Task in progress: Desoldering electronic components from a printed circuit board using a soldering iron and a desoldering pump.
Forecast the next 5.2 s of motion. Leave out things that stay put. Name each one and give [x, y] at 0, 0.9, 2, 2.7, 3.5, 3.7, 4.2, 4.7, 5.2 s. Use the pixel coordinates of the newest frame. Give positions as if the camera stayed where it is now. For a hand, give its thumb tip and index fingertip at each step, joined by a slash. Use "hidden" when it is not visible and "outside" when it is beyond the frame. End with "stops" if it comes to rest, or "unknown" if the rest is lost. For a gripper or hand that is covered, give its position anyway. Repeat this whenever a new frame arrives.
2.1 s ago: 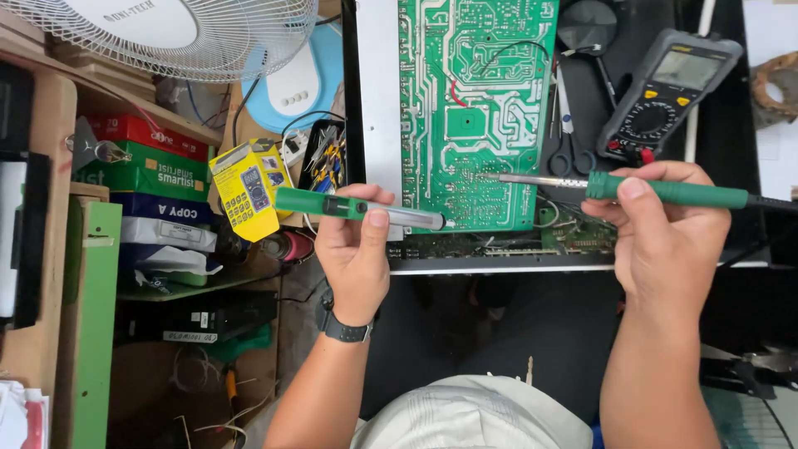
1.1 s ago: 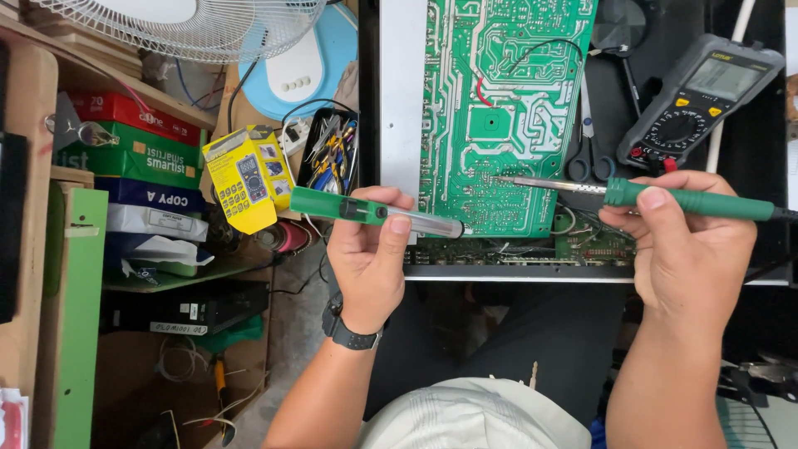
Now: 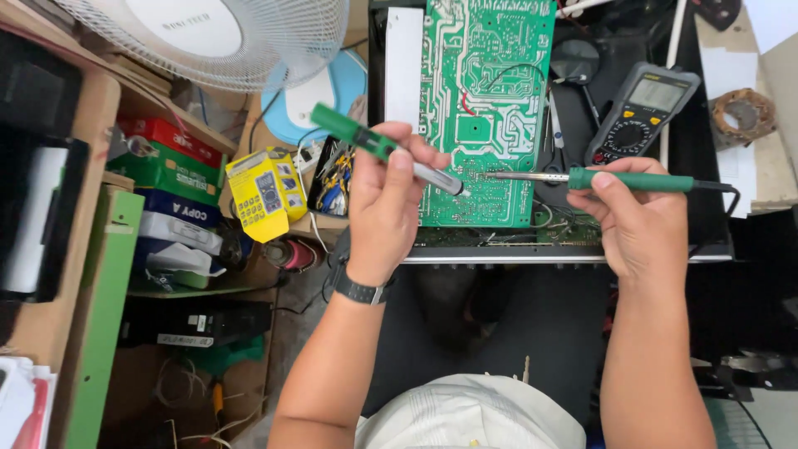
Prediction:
green and silver desoldering pump: [389, 151] [458, 149] [483, 161] [404, 142] [421, 183] [425, 189] [436, 200] [460, 194] [446, 213]
green-handled soldering iron: [586, 178] [582, 178] [622, 181] [612, 183] stops
left hand: [401, 156]/[407, 132] [478, 155]/[483, 147] [497, 168]/[499, 161] [358, 129]/[416, 139] [378, 137]/[424, 208] [413, 160]/[430, 212] [426, 160]/[449, 206] [451, 171]/[492, 187] [437, 177]/[461, 218]
right hand: [598, 175]/[606, 172] [594, 174]/[603, 172] [642, 180]/[653, 177] [633, 179]/[639, 176] [627, 178]/[634, 173] stops

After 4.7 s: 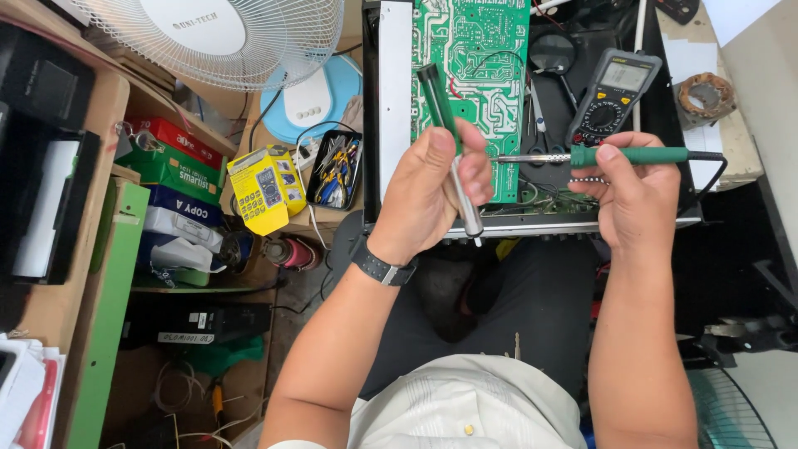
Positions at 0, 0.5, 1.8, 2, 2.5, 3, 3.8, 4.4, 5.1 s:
green and silver desoldering pump: [451, 152] [440, 172] [415, 118] [416, 118] [406, 122] [411, 124] [419, 140] [426, 146] [431, 153]
green-handled soldering iron: [585, 157] [587, 157] [570, 138] stops
left hand: [443, 131]/[480, 146] [430, 139]/[453, 176] [430, 123]/[430, 96] [436, 123]/[423, 83] [422, 129]/[412, 102] [427, 132]/[418, 108] [434, 139]/[431, 128] [439, 144]/[438, 134] [446, 155]/[443, 141]
right hand: [602, 148]/[607, 144] [604, 147]/[609, 143] [584, 133]/[597, 121] stops

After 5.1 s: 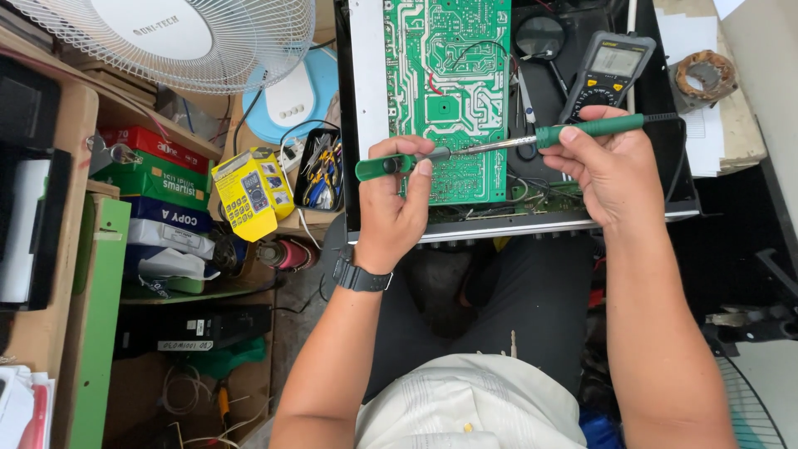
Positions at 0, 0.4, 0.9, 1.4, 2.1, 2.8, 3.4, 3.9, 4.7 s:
green and silver desoldering pump: [404, 162] [406, 163] [421, 169] [403, 156] [380, 175] [390, 168] [371, 133] [372, 121] [377, 121]
left hand: [420, 164]/[416, 149] [423, 164]/[419, 151] [440, 172]/[436, 155] [419, 154]/[421, 137] [314, 118]/[369, 196] [376, 130]/[407, 141] [383, 128]/[381, 106] [386, 135]/[379, 89] [388, 134]/[386, 92]
right hand: [567, 131]/[582, 115] [567, 131]/[582, 115] [567, 131]/[583, 115] [578, 126]/[595, 110] [585, 128]/[598, 105] [581, 126]/[595, 107] [575, 124]/[591, 110] stops

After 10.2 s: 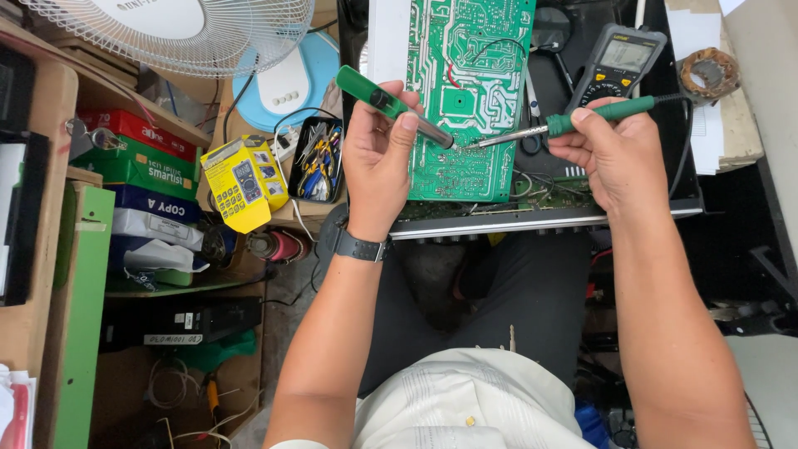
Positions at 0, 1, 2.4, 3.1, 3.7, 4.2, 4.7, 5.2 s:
green-handled soldering iron: [561, 123] [568, 123] [742, 150] [759, 138] [739, 146] [768, 136] [579, 128] [569, 130]
right hand: [577, 111]/[582, 112] [587, 111]/[600, 105] [722, 162]/[736, 148] [765, 132]/[773, 136] [730, 153]/[734, 139] outside [598, 115]/[609, 119] [584, 121]/[595, 122]

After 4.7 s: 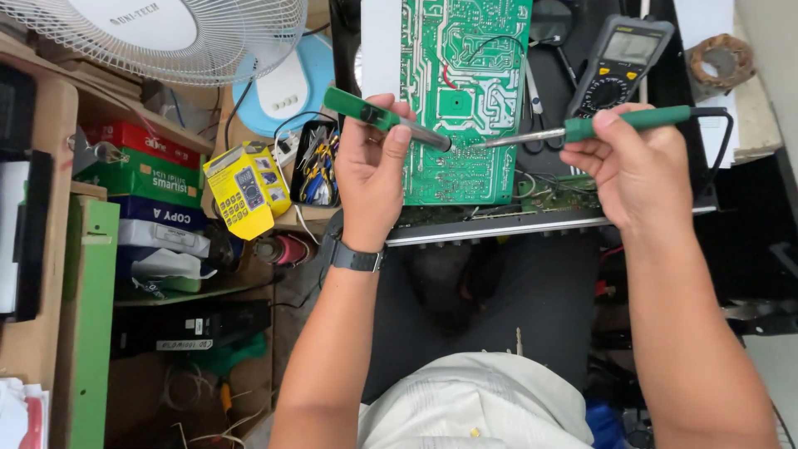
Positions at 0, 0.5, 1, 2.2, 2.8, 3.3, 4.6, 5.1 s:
green and silver desoldering pump: [389, 121] [393, 121] [392, 122] [396, 121] [395, 122] [395, 121] [409, 129] [423, 138]
left hand: [402, 130]/[391, 101] [407, 131]/[396, 102] [407, 132]/[395, 103] [410, 132]/[400, 104] [411, 133]/[400, 105] [410, 133]/[399, 105] [425, 142]/[417, 114] [441, 151]/[436, 125]
right hand: [599, 115]/[611, 120] [585, 122]/[596, 123] [584, 122]/[593, 123] [585, 120]/[595, 121] [589, 119]/[600, 120] [584, 120]/[598, 120] [581, 137]/[596, 128] [580, 137]/[596, 128]

